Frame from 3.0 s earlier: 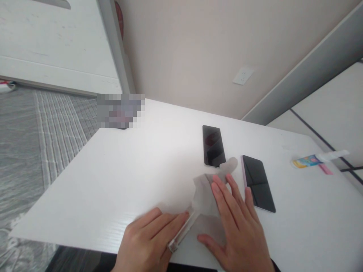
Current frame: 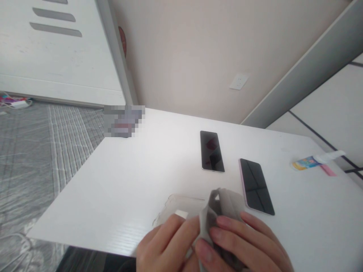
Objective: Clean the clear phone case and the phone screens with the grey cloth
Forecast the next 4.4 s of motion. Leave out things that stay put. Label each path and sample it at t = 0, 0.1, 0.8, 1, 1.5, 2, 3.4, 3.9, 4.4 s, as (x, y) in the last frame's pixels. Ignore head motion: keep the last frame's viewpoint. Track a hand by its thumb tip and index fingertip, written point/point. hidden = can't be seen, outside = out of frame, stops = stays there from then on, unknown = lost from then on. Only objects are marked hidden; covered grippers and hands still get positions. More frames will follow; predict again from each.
clear phone case: (184, 210) (184, 210) (194, 222) (173, 228) (188, 227) (196, 220) (184, 221) (192, 213) (192, 213)
grey cloth: hidden (215, 230) (235, 230) (189, 208) (205, 209) (183, 220) (203, 211) (191, 217) (203, 247)

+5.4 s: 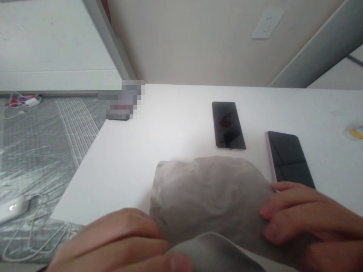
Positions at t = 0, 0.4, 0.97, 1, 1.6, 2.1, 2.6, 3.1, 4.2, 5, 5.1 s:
clear phone case: (205, 195) (205, 195) (212, 195) (211, 195) (217, 198) (214, 198) (212, 199) (214, 195) (217, 193) (218, 196) (215, 196)
grey cloth: (210, 222) (208, 217) (212, 193) (211, 192) (189, 195) (204, 190) (214, 188) (184, 197) (217, 186) (220, 189) (211, 188)

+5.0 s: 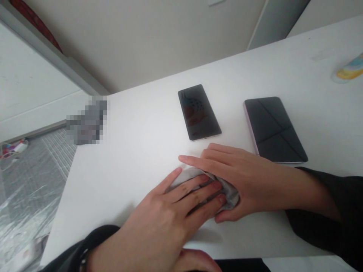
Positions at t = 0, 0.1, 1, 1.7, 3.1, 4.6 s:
clear phone case: (199, 198) (196, 199) (190, 203) (194, 203) (192, 203) (186, 203)
grey cloth: (201, 189) (193, 190) (157, 213) (171, 200) (188, 199) (139, 228)
left hand: outside/(220, 200) outside/(206, 200) outside/(167, 234) outside/(182, 214) outside/(199, 212) (117, 242)/(131, 214)
right hand: (207, 217)/(176, 161) (208, 216)/(177, 157) (209, 214)/(176, 159) (210, 217)/(177, 161) (207, 219)/(176, 162) (202, 192)/(199, 182)

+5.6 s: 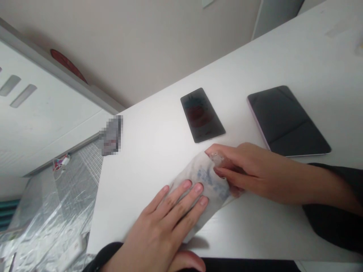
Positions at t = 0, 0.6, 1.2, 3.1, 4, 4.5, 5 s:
clear phone case: (200, 189) (201, 182) (204, 179) (184, 165) (193, 144) (204, 134) (213, 133)
grey cloth: (196, 189) (191, 191) (184, 162) (173, 197) (186, 185) (175, 158) (164, 156)
left hand: (211, 271)/(209, 198) outside/(200, 200) (201, 210)/(192, 168) (166, 203)/(189, 197) (163, 192)/(192, 191) (151, 139)/(185, 141) (156, 148)/(178, 148)
right hand: (211, 170)/(213, 176) (208, 161)/(229, 184) (207, 173)/(220, 189) (209, 195)/(226, 201) (209, 176)/(227, 181) (205, 146)/(227, 157) (216, 152)/(230, 168)

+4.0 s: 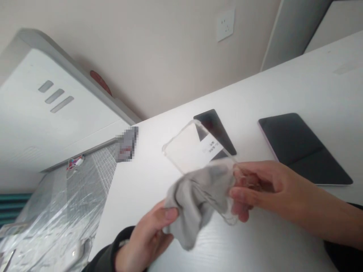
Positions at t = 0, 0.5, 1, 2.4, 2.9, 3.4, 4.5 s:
clear phone case: (204, 162) (216, 154) (224, 155) (222, 162) (226, 155) (218, 167) (215, 186)
grey cloth: (196, 202) (187, 174) (178, 171) (182, 175) (177, 155) (175, 172) (179, 172)
left hand: (175, 206)/(201, 209) (167, 154)/(198, 159) (172, 164)/(190, 165) (175, 179)/(189, 159) (170, 176)/(181, 155) (178, 167)/(190, 156) (188, 170)/(191, 170)
right hand: (219, 196)/(237, 203) (217, 166)/(237, 179) (227, 174)/(240, 190) (226, 168)/(216, 175) (229, 168)/(221, 173) (223, 186)/(213, 186) (221, 196)/(219, 196)

